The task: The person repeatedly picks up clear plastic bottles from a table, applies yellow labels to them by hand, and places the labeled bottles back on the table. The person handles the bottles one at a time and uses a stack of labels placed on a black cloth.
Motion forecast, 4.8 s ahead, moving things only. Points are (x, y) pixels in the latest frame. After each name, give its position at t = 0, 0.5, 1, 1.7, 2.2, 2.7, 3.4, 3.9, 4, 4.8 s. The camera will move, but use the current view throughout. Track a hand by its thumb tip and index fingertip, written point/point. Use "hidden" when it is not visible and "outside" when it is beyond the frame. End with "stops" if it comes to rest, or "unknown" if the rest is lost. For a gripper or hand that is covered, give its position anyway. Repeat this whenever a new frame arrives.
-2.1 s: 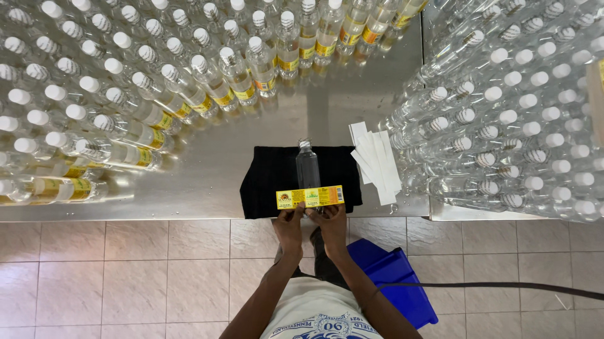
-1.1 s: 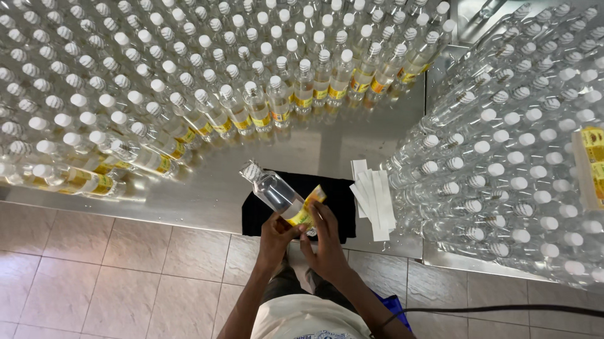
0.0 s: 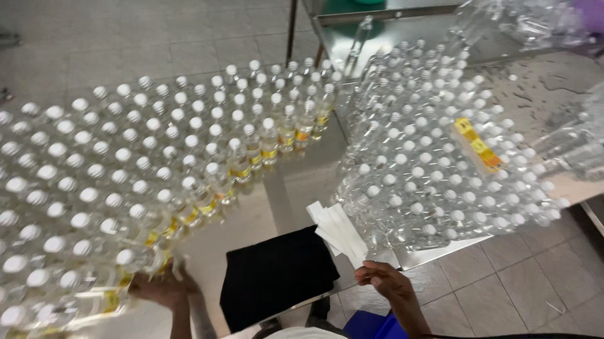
clear plastic bottle: hidden (355, 202) (355, 202) (355, 202) (352, 203) (295, 253) (285, 272) stops
yellow label: hidden hidden hidden (480, 142) (472, 141) (478, 144) (318, 264) (294, 278) (298, 276) (328, 275)
left hand: (175, 261)/(142, 273) (248, 259)/(224, 255) (341, 269)/(331, 254) (364, 216)/(347, 197) (370, 209)/(348, 194) (300, 249)/(292, 247) (280, 259)/(282, 249) (279, 278)/(278, 268) (285, 281)/(284, 269) (313, 271)/(315, 265)
right hand: (374, 279)/(363, 264) (546, 205)/(543, 198) (475, 149)/(479, 139) (494, 136)/(488, 135) (483, 144)/(487, 145) (500, 145)/(493, 137) (324, 267)/(325, 247) (296, 288)/(294, 273) (295, 287)/(291, 272) (323, 282)/(318, 266)

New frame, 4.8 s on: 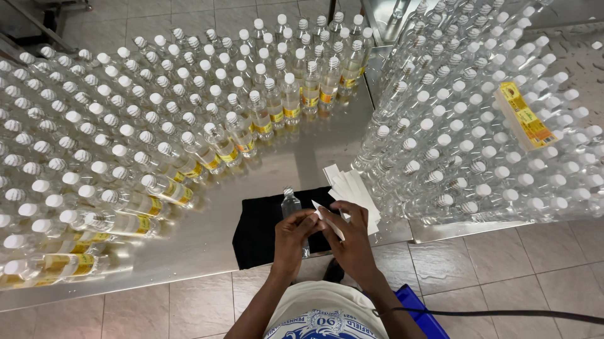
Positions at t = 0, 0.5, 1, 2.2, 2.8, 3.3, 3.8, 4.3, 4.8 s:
yellow label: (328, 220) (333, 230) (337, 231) (333, 231) (335, 230) (338, 233) stops
left hand: (315, 215)/(319, 211) (329, 215)/(328, 215) (333, 219)/(334, 216) (334, 223)/(336, 220) (333, 227)/(337, 224) (337, 228)/(339, 225) (337, 224)/(338, 222) (321, 217)/(327, 218) (328, 219)/(329, 217)
right hand: (323, 225)/(319, 209) (336, 223)/(329, 209) (340, 225)/(335, 211) (341, 229)/(338, 215) (342, 225)/(337, 217) (346, 226)/(338, 219) (346, 223)/(339, 217) (345, 224)/(343, 203) (344, 215)/(340, 218)

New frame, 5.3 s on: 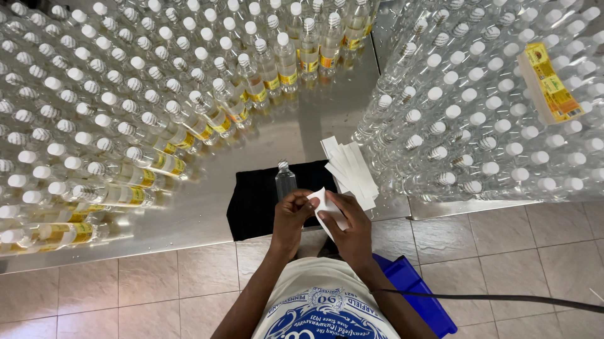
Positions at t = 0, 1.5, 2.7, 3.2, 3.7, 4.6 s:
yellow label: (327, 213) (334, 221) (318, 209) (312, 220) (332, 199) (353, 210)
left hand: (316, 199)/(314, 195) (328, 199)/(330, 195) (303, 193)/(305, 185) (297, 193)/(298, 179) (320, 198)/(326, 189) (339, 202)/(346, 195)
right hand: (322, 211)/(328, 189) (333, 204)/(331, 192) (349, 206)/(341, 204) (335, 198)/(329, 197) (334, 203)/(330, 198) (352, 203)/(349, 201)

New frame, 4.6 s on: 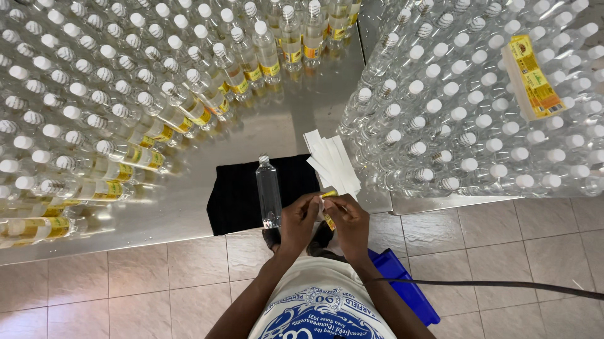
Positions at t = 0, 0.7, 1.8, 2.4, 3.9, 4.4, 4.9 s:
yellow label: (328, 207) (323, 208) (316, 217) (314, 210) (330, 203) (270, 185) (271, 209)
white label backing paper: hidden hidden hidden (312, 198) (348, 196) hidden hidden
left hand: (316, 198)/(323, 191) (313, 191)/(318, 176) (302, 191)/(309, 187) (308, 185)/(317, 180) (339, 213)/(330, 194) (262, 192)/(262, 193) (261, 212)/(259, 218)
right hand: (327, 200)/(324, 198) (330, 199)/(326, 191) (322, 207)/(311, 192) (327, 205)/(319, 199) (361, 207)/(359, 201) (294, 213)/(288, 208) (278, 208)/(284, 210)

